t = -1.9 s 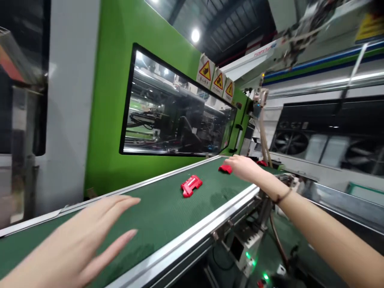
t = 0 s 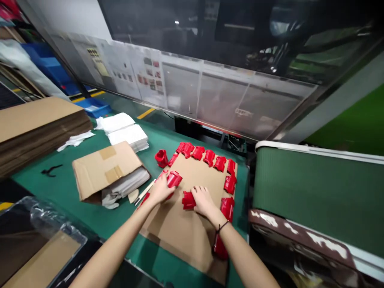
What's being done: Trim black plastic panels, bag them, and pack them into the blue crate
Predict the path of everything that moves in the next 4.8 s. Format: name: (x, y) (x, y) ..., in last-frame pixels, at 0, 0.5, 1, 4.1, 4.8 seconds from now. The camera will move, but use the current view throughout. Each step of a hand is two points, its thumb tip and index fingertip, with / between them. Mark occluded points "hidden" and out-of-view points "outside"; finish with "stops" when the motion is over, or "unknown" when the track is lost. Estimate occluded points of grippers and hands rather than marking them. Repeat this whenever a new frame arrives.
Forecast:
red molded plastic part: (173, 181) (179, 161) (179, 159) hidden hidden
red molded plastic part: (190, 200) (187, 173) (188, 168) hidden hidden
left hand: (174, 186)/(169, 172) (181, 166)/(175, 156) (181, 164)/(174, 153) unknown
right hand: (192, 205)/(191, 194) (187, 167)/(185, 166) (190, 174)/(196, 167) unknown

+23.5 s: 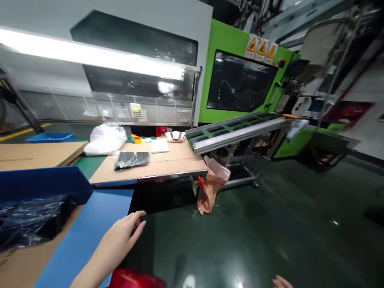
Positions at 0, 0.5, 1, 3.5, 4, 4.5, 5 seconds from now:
black slotted plastic panel: hidden (199, 133) (196, 138) (157, 118) (152, 115) (154, 118) (170, 134)
left hand: (144, 222)/(145, 215) (154, 168)/(149, 167) (154, 146)/(150, 146) (145, 121)/(147, 123) (143, 121)/(141, 119) (146, 124)/(144, 122) (153, 145)/(156, 145)

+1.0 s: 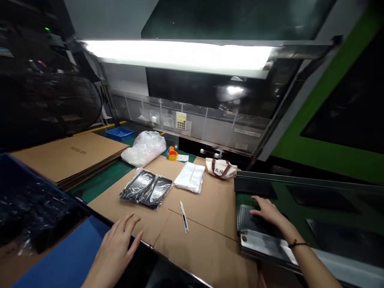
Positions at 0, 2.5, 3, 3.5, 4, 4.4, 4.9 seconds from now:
black slotted plastic panel: (259, 222) (177, 158) (170, 150) (177, 154) (204, 179) (199, 181) (197, 180)
left hand: (141, 230)/(140, 219) (162, 153)/(168, 155) (159, 153)/(161, 146) (166, 156)/(167, 149) (179, 179)/(184, 178) (179, 179)/(179, 180) (184, 179)/(185, 181)
right hand: (253, 209)/(251, 198) (203, 180)/(201, 175) (195, 177)/(190, 166) (197, 176)/(191, 170) (206, 197)/(211, 199) (202, 196)/(204, 201) (200, 196)/(202, 201)

